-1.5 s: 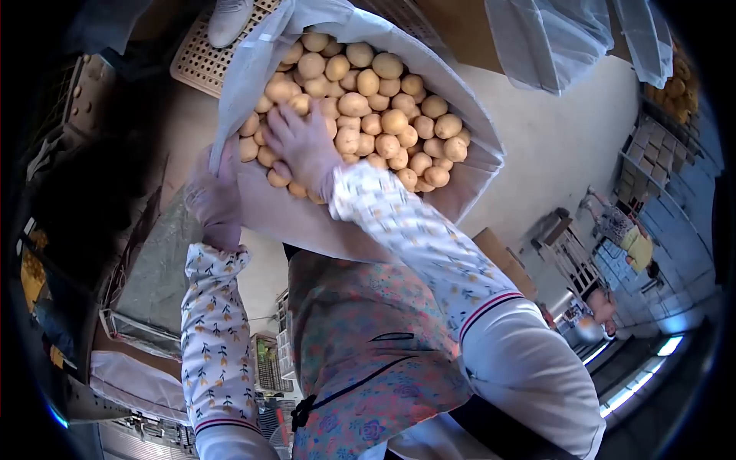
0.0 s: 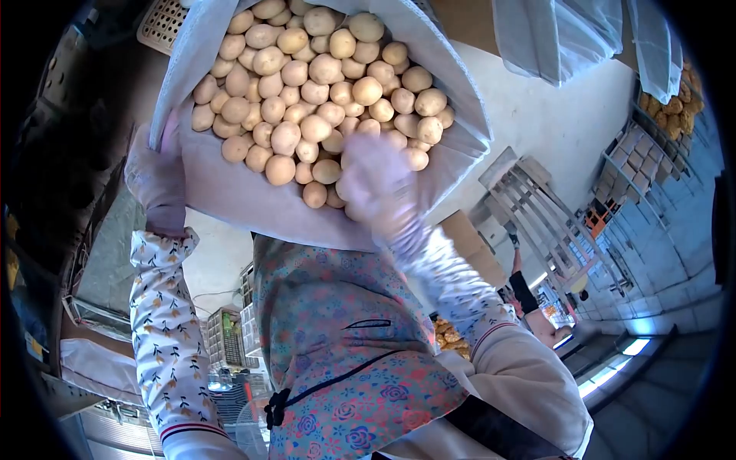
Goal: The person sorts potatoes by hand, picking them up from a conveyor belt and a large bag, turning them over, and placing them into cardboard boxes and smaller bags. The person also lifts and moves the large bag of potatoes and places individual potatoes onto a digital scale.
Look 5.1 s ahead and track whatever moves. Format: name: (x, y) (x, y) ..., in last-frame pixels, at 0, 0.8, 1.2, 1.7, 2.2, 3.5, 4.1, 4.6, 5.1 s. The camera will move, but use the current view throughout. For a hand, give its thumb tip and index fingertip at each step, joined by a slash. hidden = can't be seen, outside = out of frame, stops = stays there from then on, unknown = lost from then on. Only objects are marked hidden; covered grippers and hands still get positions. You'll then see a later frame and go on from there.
cardboard box of potatoes with white liner bag: (320, 109) (312, 118) (312, 116) (317, 117) (317, 120) (197, 223) (277, 132) (267, 125) (242, 132)
yellow potato: hidden (361, 237) (363, 241) (347, 221) (363, 149) hidden hidden hidden hidden
left hand: (178, 114)/(163, 122) (177, 113)/(162, 122) (178, 115)/(160, 121) (178, 113)/(159, 122) (176, 113)/(158, 121) (167, 191)/(163, 190) (174, 117)/(158, 119) (174, 118)/(153, 112) (216, 77)/(198, 98)
right hand: (350, 174)/(354, 137) (358, 231)/(345, 221) (356, 228)/(349, 228) (358, 202)/(348, 197) (356, 174)/(351, 134) (128, 239)/(94, 220) (235, 50)/(245, 19) (258, 60)/(251, 38) (213, 60)/(205, 39)

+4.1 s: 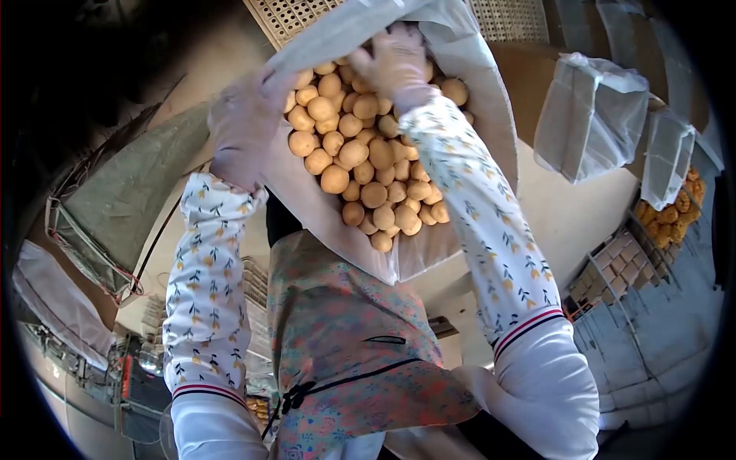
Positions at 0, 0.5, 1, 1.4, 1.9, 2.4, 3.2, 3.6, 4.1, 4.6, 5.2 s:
cardboard box of potatoes with white liner bag: (377, 144) (389, 133) (370, 129) stops
left hand: (289, 82)/(263, 76) (298, 82)/(279, 65) (326, 71)/(291, 80) (310, 63)/(292, 68) (316, 95)/(320, 118) (426, 234)/(413, 184) (330, 105)/(319, 106) (375, 149)/(351, 155) (429, 238)/(425, 195) (416, 261)/(417, 231) (379, 231)/(359, 183)
right hand: (354, 58)/(373, 37) (376, 77)/(379, 57) (336, 56)/(336, 33) (326, 55)/(329, 40) (353, 104)/(356, 100) (432, 211)/(426, 183) (333, 92)/(348, 83) (376, 134)/(372, 121) (452, 205)/(473, 175) (439, 205)/(448, 177) (373, 206)/(365, 195)

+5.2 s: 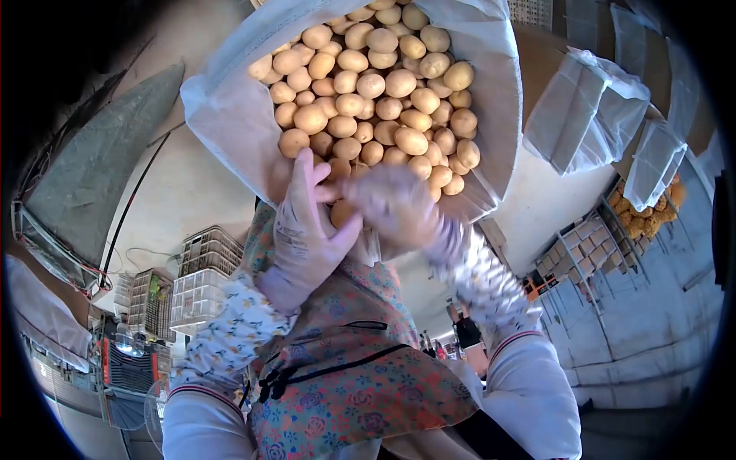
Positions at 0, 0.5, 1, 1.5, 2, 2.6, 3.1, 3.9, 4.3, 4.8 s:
left hand: (367, 224)/(348, 169) (223, 239)/(223, 232) (264, 47)/(245, 17) (269, 50)/(248, 35) (259, 54)/(240, 44) stops
right hand: (360, 193)/(352, 181) (336, 261)/(321, 238) (369, 41)/(371, 26) (344, 97)/(353, 81) (438, 196)/(441, 183) (278, 112)/(271, 73) (396, 213)/(393, 188) (366, 117)/(372, 104) (453, 196)/(458, 183) (347, 140)/(364, 92)

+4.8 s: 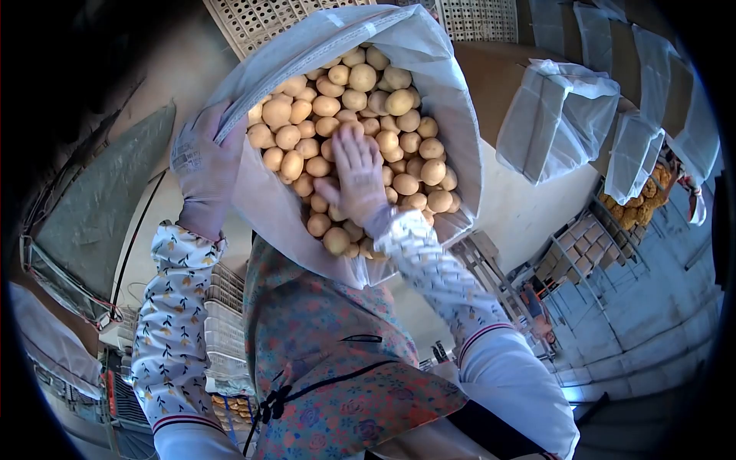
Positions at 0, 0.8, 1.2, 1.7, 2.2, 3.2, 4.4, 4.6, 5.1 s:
cardboard box of potatoes with white liner bag: (347, 147) (346, 150) (349, 156) (359, 157) (357, 157) (355, 157) (340, 154) stops
round yellow potato: hidden hidden (408, 211) (411, 238) (413, 249) (394, 247) hidden hidden hidden
left hand: (241, 117)/(228, 101) (240, 115)/(227, 101) (241, 112)/(230, 103) (238, 109)/(221, 102) (236, 108)/(220, 105) (236, 108)/(217, 103) (313, 123)/(303, 101) (286, 103)/(261, 91) (298, 100)/(273, 102)
right hand: (326, 179)/(336, 135) (385, 155)/(397, 144) (397, 209)/(395, 189) (405, 281)/(398, 198) (443, 224)/(382, 219) (433, 217)/(381, 210) (300, 84)/(297, 69) (292, 91)/(290, 72) (302, 117)/(296, 94)

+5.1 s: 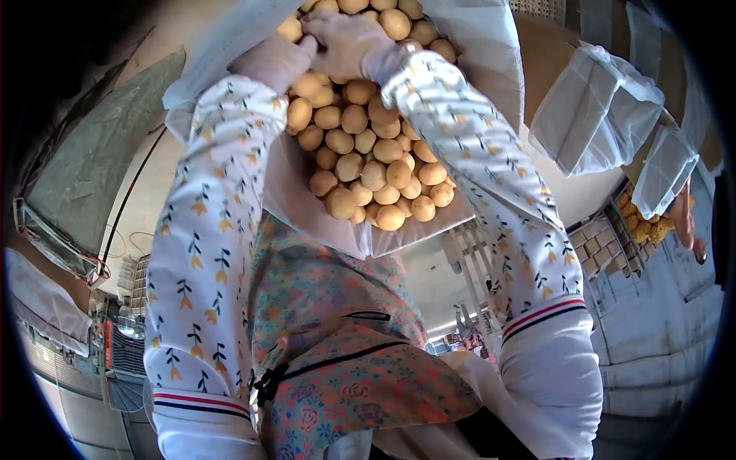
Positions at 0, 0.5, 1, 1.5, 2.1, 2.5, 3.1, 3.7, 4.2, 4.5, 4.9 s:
left hand: (311, 43)/(283, 45) (398, 200)/(370, 186) (402, 248)/(411, 211) (392, 225)/(389, 196) (345, 16)/outside (355, 14)/(332, 5) (350, 8)/(334, 18) (365, 77)/(367, 88) (417, 196)/(395, 175) (407, 239)/(402, 200) (396, 244)/(396, 199)
right hand: (312, 61)/(308, 36) (403, 198)/(394, 166) (421, 223)/(418, 195) (371, 47)/(376, 3) (378, 14)/outside (374, 42)/(374, 21) (357, 18)/outside (362, 78)/(360, 52) (415, 201)/(413, 162) (416, 228)/(416, 200) (415, 224)/(414, 198)

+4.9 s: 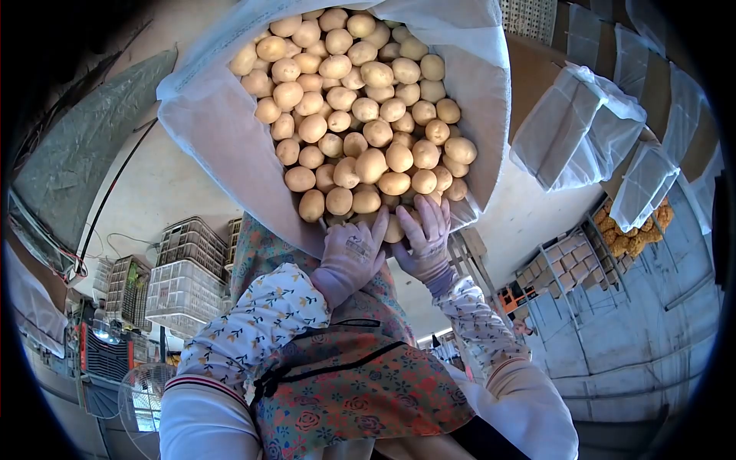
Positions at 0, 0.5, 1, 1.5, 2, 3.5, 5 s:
left hand: (379, 255)/(381, 209) (365, 257)/(359, 226) (236, 66)/(214, 31) (232, 40)/(224, 21) (228, 35)/(201, 18) (246, 29)/(210, 23) (231, 38)/(200, 20)
right hand: (398, 235)/(399, 209) (407, 213)/(428, 185) (418, 136)/(427, 103) (279, 84)/(278, 56) (248, 67)/(268, 25) (261, 58)/(278, 50) (328, 185)/(348, 162)

